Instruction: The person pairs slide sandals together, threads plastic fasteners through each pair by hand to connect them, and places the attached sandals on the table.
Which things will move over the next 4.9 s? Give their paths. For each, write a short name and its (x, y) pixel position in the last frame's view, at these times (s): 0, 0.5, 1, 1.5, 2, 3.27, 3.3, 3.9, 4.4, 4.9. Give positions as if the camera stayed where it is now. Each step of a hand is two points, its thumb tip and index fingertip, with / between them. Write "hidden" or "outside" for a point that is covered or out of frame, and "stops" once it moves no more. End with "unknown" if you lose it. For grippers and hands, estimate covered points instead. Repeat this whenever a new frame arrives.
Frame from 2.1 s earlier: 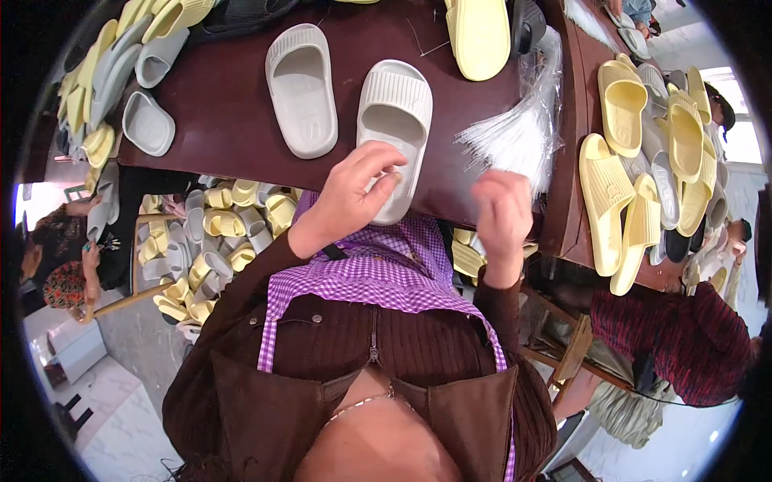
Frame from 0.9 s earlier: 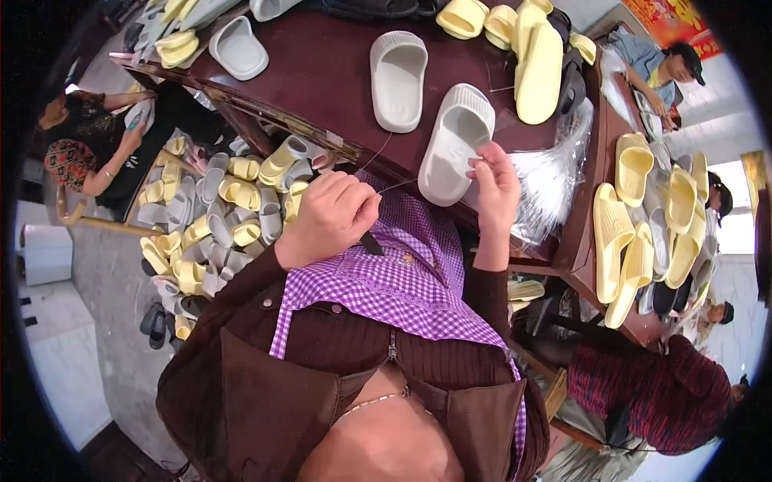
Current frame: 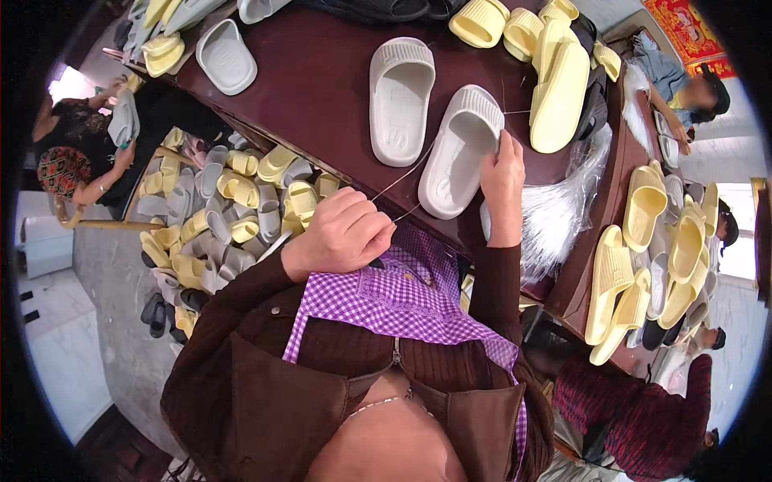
gray slide sandal: (401, 102) (401, 102) (401, 102) (401, 102) (401, 102) (401, 102) (401, 102) (406, 89) (407, 87) (400, 116)
gray slide sandal: (461, 152) (451, 149) (456, 146) (456, 146) (456, 146) (455, 149) (455, 149) (446, 157) stops
clear plastic fastener: (404, 216) (414, 209) (415, 214) (409, 199) (427, 148) (434, 124) (434, 123) (473, 75) (434, 39) hidden
left hand: (384, 222)/(377, 226) (408, 205)/(406, 206) (399, 215)/(396, 218) (390, 202)/(390, 202) (403, 163)/(396, 164) (423, 123)/(417, 124) (423, 121)/(417, 121) (425, 109)/(423, 107) (428, 105)/(430, 104) (425, 118)/(434, 115)
right hand: (495, 152)/(505, 131) (486, 152)/(496, 131) (469, 177)/(471, 155) (465, 192)/(462, 181) (458, 157)/(455, 147) (499, 95)/(502, 97) (496, 96)/(501, 99) (474, 52)/(472, 46) (437, 38)/(436, 37) (499, 79)/(499, 75)

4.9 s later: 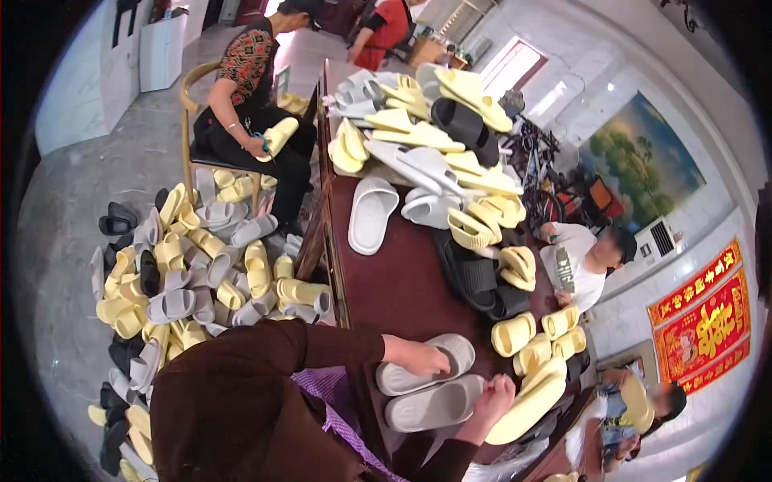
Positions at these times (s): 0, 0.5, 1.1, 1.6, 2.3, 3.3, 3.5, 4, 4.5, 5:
left hand: (438, 374)/(444, 375) (480, 407)/(483, 404) (546, 432)/(603, 387) (525, 450)/(568, 430) (551, 424)/(581, 405) (479, 400)/(479, 397) stops
right hand: (500, 378)/(502, 375) (489, 402)/(490, 401) (484, 404)/(486, 404) (476, 412)/(481, 406) (483, 405)/(488, 403) (489, 405)/(490, 402) (489, 404)/(490, 400) (483, 402)/(485, 396) stops

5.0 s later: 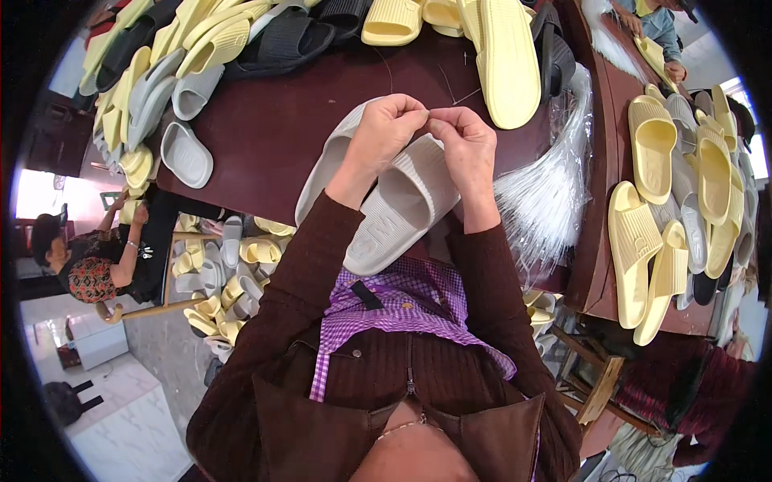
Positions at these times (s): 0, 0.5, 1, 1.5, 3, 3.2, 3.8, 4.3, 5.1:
gray slide sandal: (334, 161) (334, 161) (363, 170) (418, 184) (687, 204) (690, 203) (679, 233) stops
gray slide sandal: (402, 205) (402, 205) (426, 184) (490, 158) (707, 224) (711, 215) (708, 242) stops
yellow slide sandal: hidden hidden hidden hidden (243, 35) (243, 35) (243, 35) (238, 38) (204, 108)
yellow slide sandal: hidden hidden hidden hidden (242, 17) (242, 17) (242, 17) (244, 16) (283, 69)
left hand: (424, 113)/(427, 117) (395, 102)/(398, 98) (327, 142)/(332, 137) (341, 149)/(349, 144) (335, 164)/(340, 158) (345, 162)/(351, 154) (211, 156)/(204, 152) (197, 63)/(175, 43) (147, 130)/(149, 108)
right hand: (433, 122)/(432, 114) (447, 111)/(449, 102) (396, 189)/(409, 176) (454, 163)/(468, 166) (692, 205)/(694, 205) (696, 206)/(698, 207) (684, 215)/(693, 202) (446, 200)/(441, 190) (443, 199)/(440, 185)

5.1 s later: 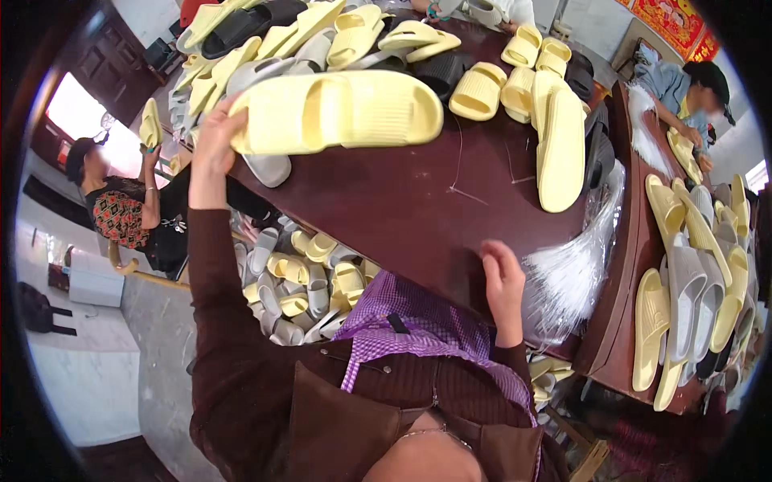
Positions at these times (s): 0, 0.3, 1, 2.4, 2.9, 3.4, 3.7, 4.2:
yellow slide sandal: (296, 117) (379, 173) (412, 208) (427, 201) stops
yellow slide sandal: (374, 108) (456, 141) (443, 274) (485, 240) stops
left hand: (248, 111)/(253, 93) (335, 191)/(340, 172) (375, 197)/(389, 199) (394, 139)/(391, 130) (464, 261)/(469, 250) (464, 282)/(470, 273) (464, 287)/(472, 278) (475, 298)/(485, 288)
right hand: (488, 258)/(488, 246) (476, 255)/(483, 229) (483, 291)/(485, 253) (584, 190)/(596, 175) (573, 285)/(574, 280) (560, 331)/(564, 332) (554, 336)/(559, 341) (542, 345)/(537, 351)

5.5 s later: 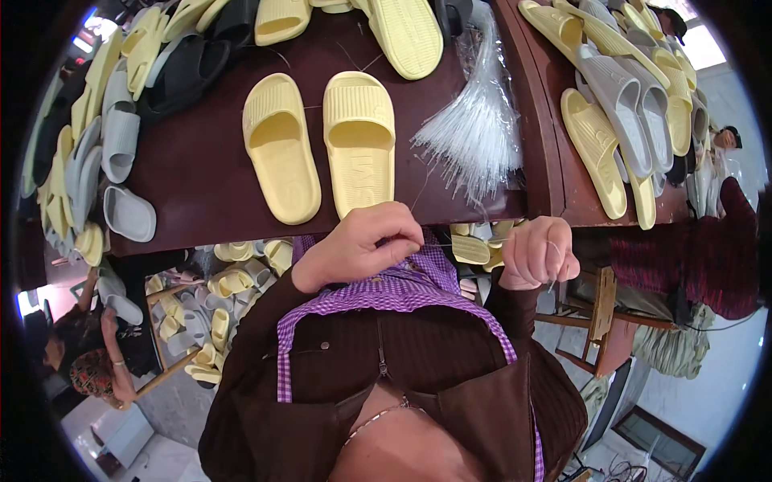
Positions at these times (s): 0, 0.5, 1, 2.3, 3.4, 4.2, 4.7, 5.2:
yellow slide sandal: (281, 148) (281, 148) (281, 148) (281, 148) (274, 150) (299, 197) stops
yellow slide sandal: (359, 145) (359, 145) (359, 145) (370, 146) (343, 172) stops
clear plastic fastener: (461, 245) (328, 228) (308, 227) (350, 144) (304, 46) (313, 79) (311, 82) (309, 89)
left hand: (409, 247)/(415, 241) (300, 260)/(296, 255) (305, 244)/(296, 255) (337, 156)/(329, 162) (292, 132)/(290, 117) (307, 82)/(307, 80) (301, 87)/(304, 85) (300, 90)/(303, 88)
right hand: (566, 281)/(554, 277) (416, 167)/(415, 165) (372, 158)/(365, 152) (365, 69)/(374, 68) (305, 56)/(303, 58) (315, 85)/(314, 83) (320, 87)/(317, 83) (319, 94)/(318, 94)

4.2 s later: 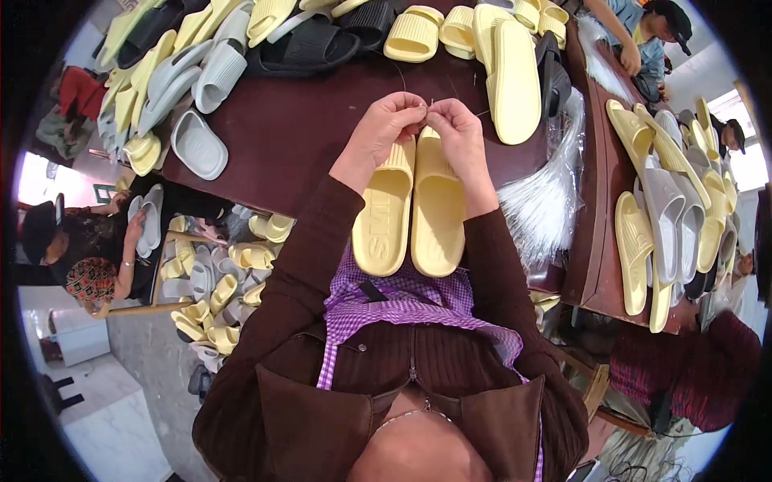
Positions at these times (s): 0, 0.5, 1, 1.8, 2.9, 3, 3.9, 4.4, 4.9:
yellow slide sandal: (385, 202) (385, 202) (385, 202) (385, 202) (437, 197) (472, 189) (698, 173) stops
yellow slide sandal: (439, 202) (439, 202) (439, 202) (439, 202) (491, 159) (529, 153) (725, 194) stops
left hand: (422, 109)/(423, 107) (416, 111)/(419, 111) (414, 114)/(417, 113) (417, 121)/(419, 120) (349, 108)/(352, 105) (349, 113)/(354, 110) (365, 118)/(370, 113) stops
right hand: (429, 115)/(428, 113) (433, 119)/(431, 114) (429, 124)/(427, 124) (427, 124)/(428, 123) (459, 175)/(469, 179) (502, 175)/(511, 176) (699, 268)/(680, 256) (727, 328)/(715, 330) (724, 374)/(727, 367)

